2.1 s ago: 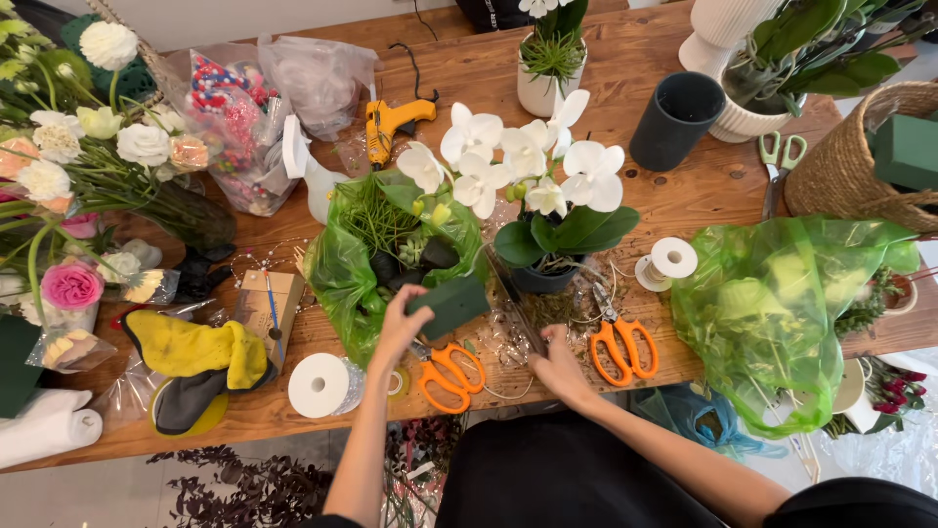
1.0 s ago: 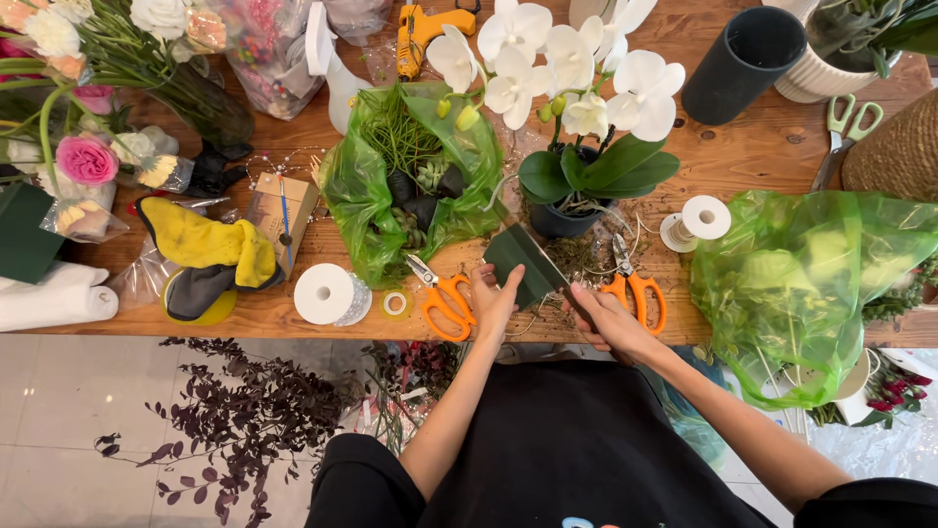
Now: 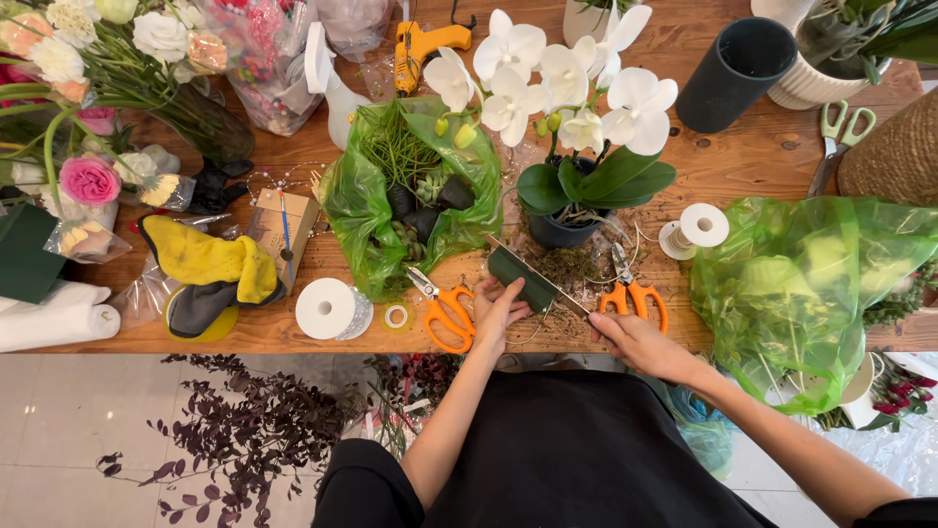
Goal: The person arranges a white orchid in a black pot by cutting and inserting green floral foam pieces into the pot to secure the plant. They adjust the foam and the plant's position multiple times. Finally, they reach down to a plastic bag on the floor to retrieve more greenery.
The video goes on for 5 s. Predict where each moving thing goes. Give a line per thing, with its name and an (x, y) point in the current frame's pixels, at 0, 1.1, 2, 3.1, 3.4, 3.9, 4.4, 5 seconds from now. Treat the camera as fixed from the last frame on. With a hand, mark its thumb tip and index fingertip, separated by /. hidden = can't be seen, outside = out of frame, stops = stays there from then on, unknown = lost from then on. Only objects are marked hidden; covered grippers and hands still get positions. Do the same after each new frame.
knife with brown wooden handle: (564, 295) (578, 307) (548, 315) (591, 326) (566, 321) (541, 276) (546, 275) (546, 288)
large green floral foam slab: (522, 279) (528, 279) (450, 286) (467, 296) stops
green floral foam slice: hidden hidden (508, 280) (519, 259) (522, 261) (511, 242) (503, 253) (490, 262)
left hand: (524, 279)/(497, 284) (538, 275)/(500, 280) (430, 300)/(419, 277) (485, 258)/(496, 228) (515, 259)/(505, 228) (496, 251)/(485, 237) (479, 259)/(470, 254) (493, 277)/(467, 273)
right hand: (596, 316)/(599, 350) (581, 321)/(592, 355) (540, 330)/(557, 321) (610, 340)/(613, 363) (606, 350)/(619, 370) (551, 319)/(561, 313) (546, 304)/(549, 291) (501, 269)/(508, 256)

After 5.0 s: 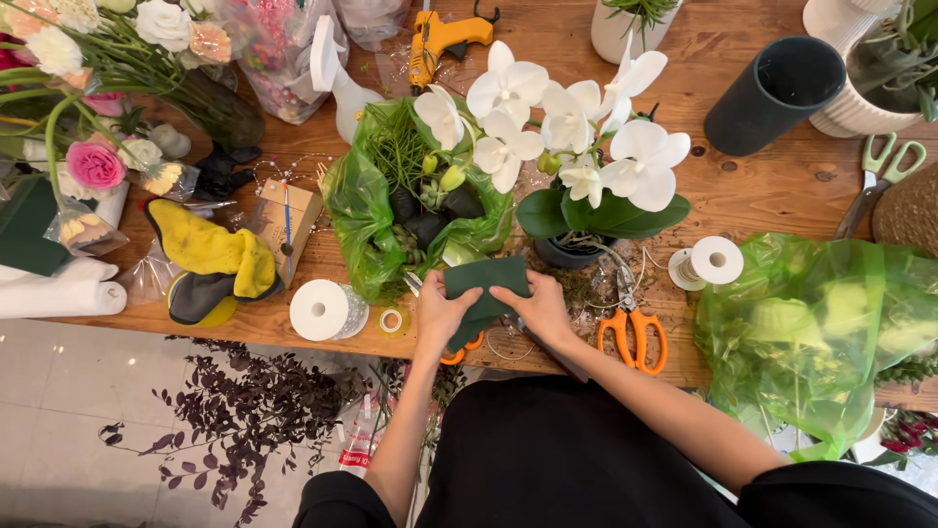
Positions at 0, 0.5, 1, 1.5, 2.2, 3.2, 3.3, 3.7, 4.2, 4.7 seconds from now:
green floral foam slice: (485, 280) (449, 266) (538, 270) (552, 247) hidden (590, 233) (594, 234) (595, 237) hidden hidden
white orchid in black pot: (575, 197) (575, 197) (577, 196) (578, 188) (583, 179) (585, 170) stops
left hand: (486, 298)/(460, 290) (461, 276)/(449, 273) (535, 284)/(535, 262) (535, 263)/(540, 246) (565, 262)/(573, 252) (584, 238)/(584, 230) (586, 238)/(589, 235) (567, 252)/(585, 239) (583, 271)/(596, 247) (614, 263)/(597, 256)
right hand: (492, 293)/(503, 277) (505, 311)/(518, 282) (596, 247)/(601, 246) (583, 243)/(585, 242) (594, 232)/(592, 231) (601, 229)/(595, 228) (598, 230)/(592, 229) (601, 231)/(593, 231) (591, 232)/(587, 234) (585, 236)/(593, 234)

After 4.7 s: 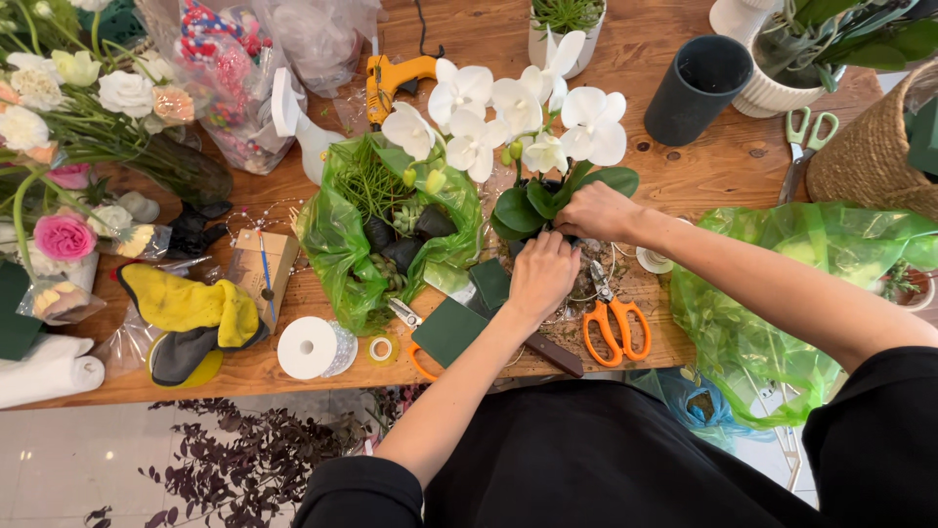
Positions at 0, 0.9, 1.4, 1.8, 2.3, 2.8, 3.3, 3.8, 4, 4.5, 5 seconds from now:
knife with brown wooden handle: (533, 340) (533, 340) (533, 340) (533, 340) (533, 340) (533, 340) (533, 340) (527, 330) (525, 330) (537, 325) (544, 319)
small green floral foam piece: (491, 282) (491, 282) (491, 282) (491, 282) (491, 282) (491, 282) (491, 282) (506, 291) (502, 296) (486, 303) (492, 298)
left hand: (585, 254)/(568, 251) (554, 267)/(557, 251) (559, 266)/(560, 264) (562, 263)/(563, 268) (559, 279)/(560, 263) (513, 295)/(527, 284) (496, 300)/(499, 303) (513, 319)/(492, 266) (509, 284)/(498, 271) (476, 310)/(463, 307) (485, 305)/(476, 304)
right hand: (555, 236)/(562, 233) (578, 282)/(573, 253) (581, 260)/(584, 255) (576, 267)/(582, 275) (583, 268)/(580, 251) (572, 278)/(567, 260) (565, 336)/(568, 332) (536, 364)/(536, 339) (547, 359)/(551, 346) (572, 350)/(578, 380) (572, 341)/(577, 374)

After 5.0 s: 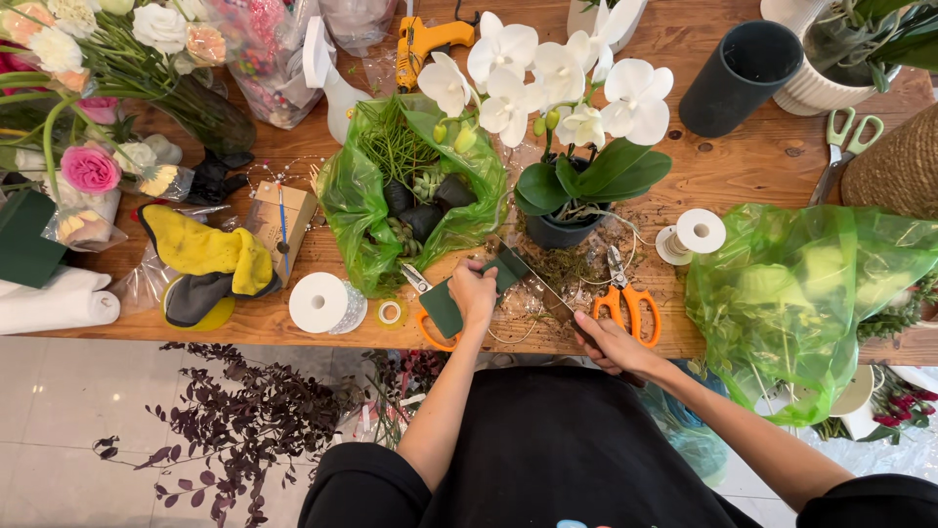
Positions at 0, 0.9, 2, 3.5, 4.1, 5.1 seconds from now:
knife with brown wooden handle: (554, 293) (526, 285) (518, 285) stops
small green floral foam piece: (503, 270) (474, 267) (562, 221) (574, 218) (588, 209) hidden
left hand: (496, 275)/(486, 274) (470, 269)/(457, 254) (548, 238)/(549, 221) (555, 228)/(563, 220) (585, 224)/(589, 214) (589, 223)/(594, 228)
right hand: (579, 318)/(581, 351) (532, 315)/(548, 310) (611, 224)/(610, 211) (602, 204)/(586, 207) (597, 197)/(599, 212) (583, 209)/(604, 201)

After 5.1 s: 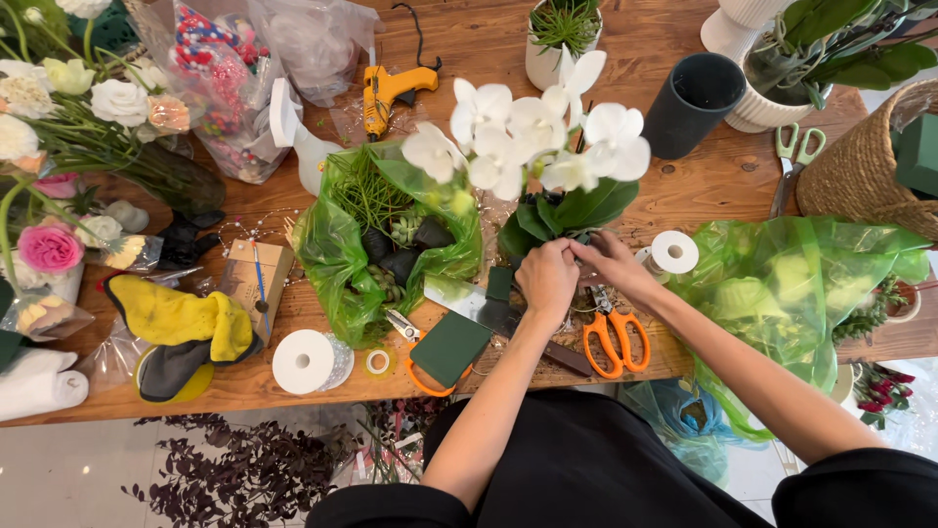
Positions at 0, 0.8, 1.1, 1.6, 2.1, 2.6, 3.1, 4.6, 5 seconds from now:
left hand: (573, 253)/(579, 257) (555, 269)/(563, 254) (557, 270)/(565, 253) (575, 258)/(576, 269) (579, 257)/(578, 266) (577, 251)/(576, 266) (570, 252)/(572, 264) (570, 264)/(560, 264) (571, 262)/(562, 262)

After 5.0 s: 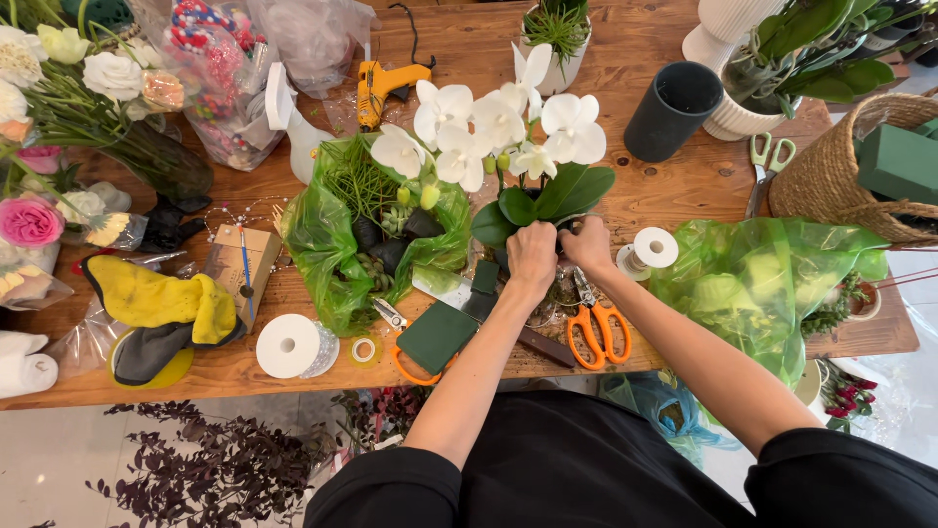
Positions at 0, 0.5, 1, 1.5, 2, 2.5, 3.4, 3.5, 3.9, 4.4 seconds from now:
small green floral foam offcut: (485, 277) (485, 277) (485, 277) (485, 277) (485, 277) (485, 277) (489, 279) (490, 279) (492, 280) (518, 309)
left hand: (557, 254)/(548, 254) (553, 249)/(553, 260) (545, 247)/(547, 263) (546, 251)/(548, 255) (547, 248)/(546, 250) (499, 297)/(516, 278) (511, 277)/(532, 265) (501, 283)/(523, 277) (507, 288)/(486, 271) (538, 324)/(528, 302)
right hand: (565, 228)/(572, 219) (557, 232)/(558, 231) (544, 225)/(547, 223) (552, 226)/(560, 223) (550, 230)/(561, 224) (553, 236)/(566, 230) (516, 315)/(505, 313) (507, 320)/(500, 316) (517, 311)/(506, 311) (535, 292)/(534, 297)

